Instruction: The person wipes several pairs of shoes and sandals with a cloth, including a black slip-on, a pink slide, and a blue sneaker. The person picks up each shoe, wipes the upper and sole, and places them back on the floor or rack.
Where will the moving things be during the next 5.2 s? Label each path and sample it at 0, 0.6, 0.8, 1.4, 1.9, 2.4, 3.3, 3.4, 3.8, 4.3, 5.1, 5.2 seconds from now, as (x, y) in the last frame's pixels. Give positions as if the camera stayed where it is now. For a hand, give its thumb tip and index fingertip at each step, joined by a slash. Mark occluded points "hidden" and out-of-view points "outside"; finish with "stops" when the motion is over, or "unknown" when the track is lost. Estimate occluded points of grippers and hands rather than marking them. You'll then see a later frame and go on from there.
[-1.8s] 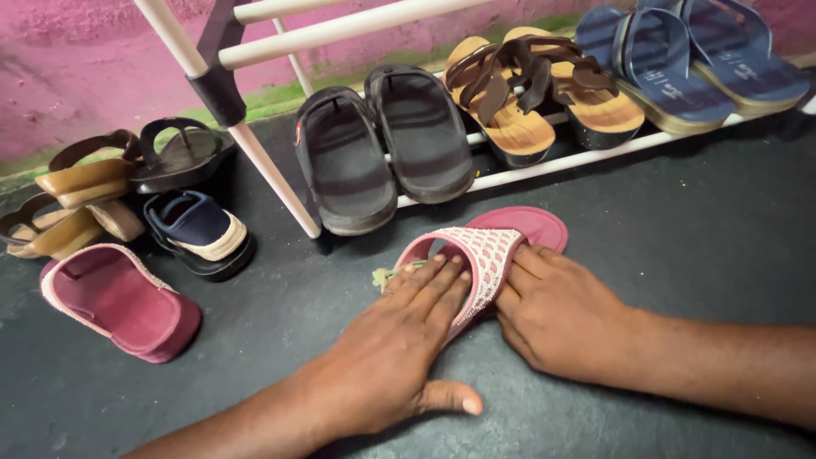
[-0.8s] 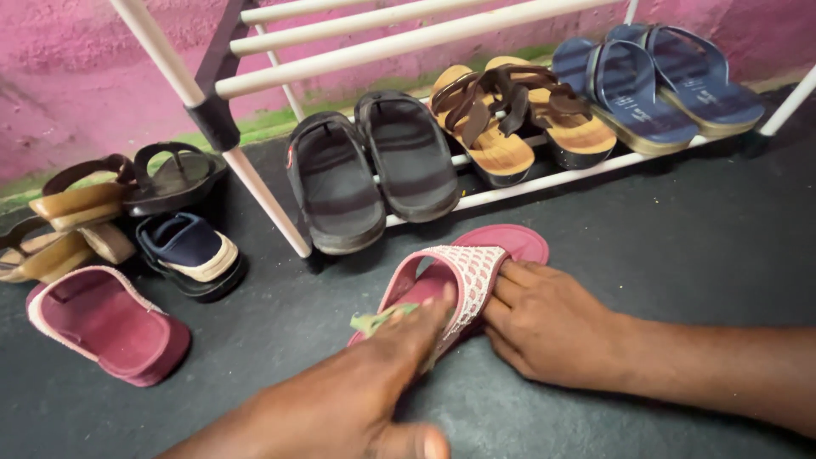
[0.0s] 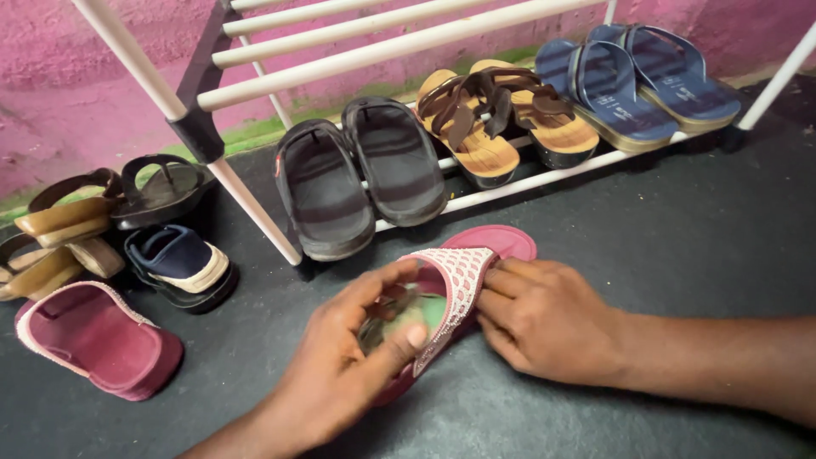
pink sandal with white patterned strap: (449, 296) (439, 307) (439, 307) (433, 304) (440, 304) (451, 349) (459, 375) (457, 376) (457, 373) (458, 371) (449, 374) (440, 370)
small green cloth: (405, 321) (477, 395) (498, 344) (471, 326) (452, 342) (496, 304) (461, 323) (475, 331) (480, 317) (482, 318) (497, 385) (481, 389)
left hand: (414, 337)/(414, 278) (476, 428)/(466, 384) (455, 385)/(430, 333) (434, 353)/(457, 333) (432, 332)/(464, 303) (440, 343)/(447, 378) (436, 398)/(480, 384) (435, 403)/(446, 393) (436, 417)/(475, 405) (434, 421)/(478, 408) (456, 392)/(466, 363) (452, 421)/(473, 358)
right hand: (486, 326)/(480, 303) (491, 413)/(487, 386) (490, 349)/(493, 332) (488, 330)/(463, 312) (481, 405)/(445, 389) (490, 321)/(471, 291) (481, 331)/(451, 300) (481, 346)/(457, 316) (473, 324)/(465, 305) (484, 323)/(467, 309) (486, 387)/(464, 358) (490, 401)/(454, 373)

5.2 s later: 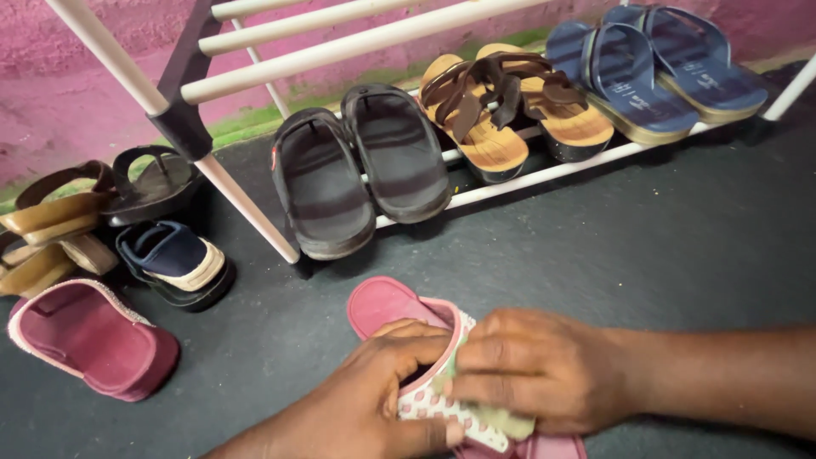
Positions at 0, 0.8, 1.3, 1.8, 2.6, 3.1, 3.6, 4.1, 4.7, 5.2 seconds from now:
pink sandal with white patterned strap: (441, 382) (444, 345) (461, 344) (466, 337) (452, 332) (459, 330) (461, 331) (458, 330) (405, 322) (419, 322)
small green cloth: (485, 402) (512, 402) (504, 325) (514, 278) (506, 323) (508, 290) (501, 270) (521, 321) (504, 264) (504, 271)
left hand: (453, 435)/(475, 366) (468, 401)/(478, 321) (449, 373)/(458, 309) (448, 355)/(468, 313) (452, 368)/(458, 328) (448, 370)/(451, 341) (452, 368)/(455, 332) (450, 370)/(452, 331) (457, 439)/(436, 326) (434, 431)/(467, 331)
right hand: (493, 413)/(456, 385) (499, 418)/(481, 395) (488, 329)/(470, 301) (496, 287)/(486, 274) (508, 335)/(484, 313) (519, 299)/(509, 298) (494, 280)/(495, 269) (518, 345)/(514, 323) (493, 283)/(480, 262) (486, 291)/(472, 258)

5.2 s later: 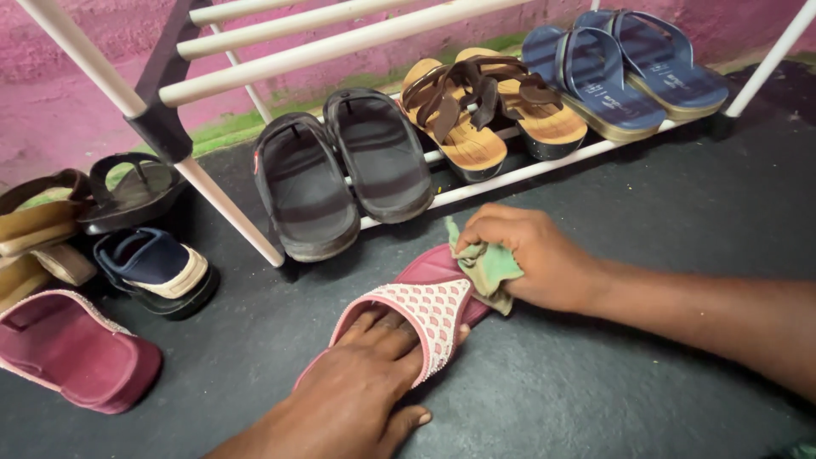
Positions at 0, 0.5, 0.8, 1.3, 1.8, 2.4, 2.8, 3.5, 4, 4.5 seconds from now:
pink sandal with white patterned strap: (405, 321) (406, 321) (406, 324) (412, 329) (421, 322) (418, 317) (420, 310) (426, 309) stops
small green cloth: (487, 268) (487, 284) (475, 276) (477, 275) (491, 255) (496, 312) (461, 344) (459, 359) (484, 248) (499, 250)
left hand: (424, 429)/(453, 329) (423, 412)/(430, 343) (405, 398)/(456, 344) (411, 394)/(455, 351) (429, 396)/(445, 345) (424, 366)/(417, 329) (415, 349)/(417, 322) (413, 337)/(413, 322) (417, 342)/(416, 333) (415, 337)/(415, 333)
right hand: (470, 288)/(456, 257) (474, 297)/(461, 273) (467, 291)/(447, 267) (483, 289)/(461, 278) (500, 267)/(474, 243) (504, 310)/(485, 294) (474, 369)/(434, 334) (486, 365)/(452, 332) (479, 250)/(468, 234) (521, 256)/(501, 249)

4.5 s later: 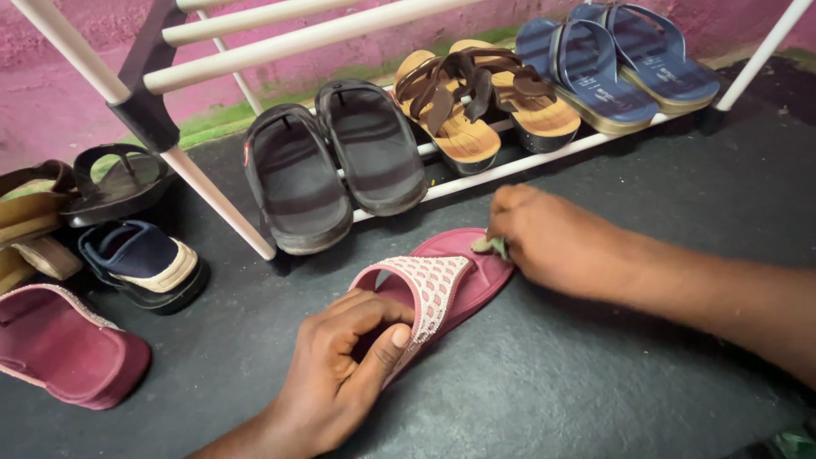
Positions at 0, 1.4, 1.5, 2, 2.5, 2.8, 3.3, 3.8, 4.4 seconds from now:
pink sandal with white patterned strap: (423, 296) (423, 299) (417, 302) (422, 300) (411, 318) (408, 318) (428, 301) (442, 298) (448, 299)
small green cloth: (493, 245) (474, 246) (467, 258) (497, 252) (474, 298) (466, 344) (440, 300) (448, 283) (421, 360)
left hand: (409, 330)/(409, 326) (423, 356)/(411, 339) (423, 358)/(409, 340) (422, 351)/(407, 342) (378, 309)/(349, 258) (382, 312)/(362, 245) (358, 305)/(399, 243) (383, 317)/(405, 245) (389, 317)/(410, 250)
right hand: (515, 251)/(495, 243) (491, 249)/(457, 234) (485, 260)/(452, 259) (512, 255)/(498, 254) (487, 310)/(459, 282) (501, 363)/(455, 351) (451, 458)/(409, 339) (465, 439)/(437, 316) outside/(427, 394)

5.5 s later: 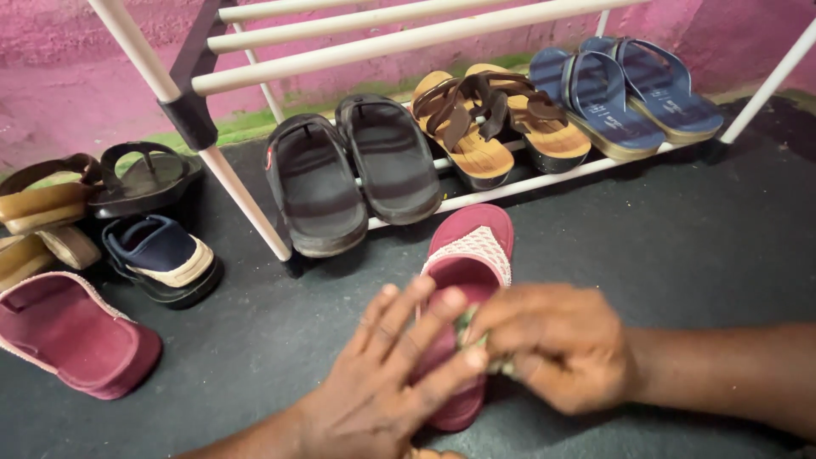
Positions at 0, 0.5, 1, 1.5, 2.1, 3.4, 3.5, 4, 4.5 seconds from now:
pink sandal with white patterned strap: (464, 303) (449, 279) (450, 276) (448, 284) (431, 268) (438, 262) (434, 270) (461, 290) (455, 285)
small green cloth: (477, 337) (484, 248) (442, 342) (461, 267) (481, 195) (458, 278) (477, 253) (488, 329) hidden
left hand: (461, 446)/(478, 342) (434, 376)/(442, 315) (434, 369)/(434, 293) (410, 356)/(421, 293) (418, 339)/(390, 274) (383, 294)/(402, 267) (390, 307)/(401, 271) (437, 386)/(436, 293) (438, 363)/(433, 283)
right hand: (505, 350)/(487, 352) (504, 251)/(485, 251) (470, 396)/(451, 380) (487, 321)/(460, 303) (505, 234)/(486, 215) (488, 324)/(471, 302) (496, 246)/(489, 225) (501, 355)/(496, 349) (526, 190)/(524, 175)

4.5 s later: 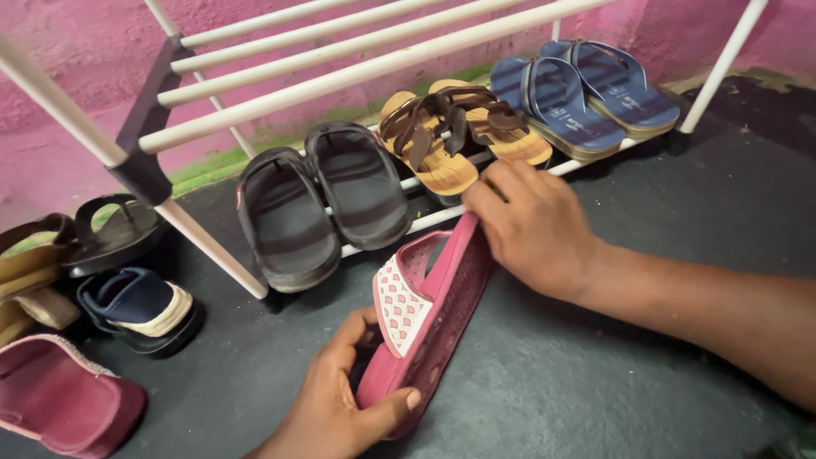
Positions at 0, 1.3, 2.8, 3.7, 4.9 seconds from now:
pink sandal with white patterned strap: (426, 312) (226, 191) (125, 30) (116, 79) (116, 79)
pink sandal with white patterned strap: (66, 397) (66, 397) (66, 397) (51, 386) (313, 420)
left hand: (414, 394)/(404, 313) (226, 314)/(55, 228) (208, 161)/(165, 80) (3, 380)/outside (254, 383)/(266, 349)
right hand: (483, 212)/(479, 198) (358, 218)/(190, 111) (233, 144)/(132, 32) outside/(46, 439) (374, 408)/(316, 331)

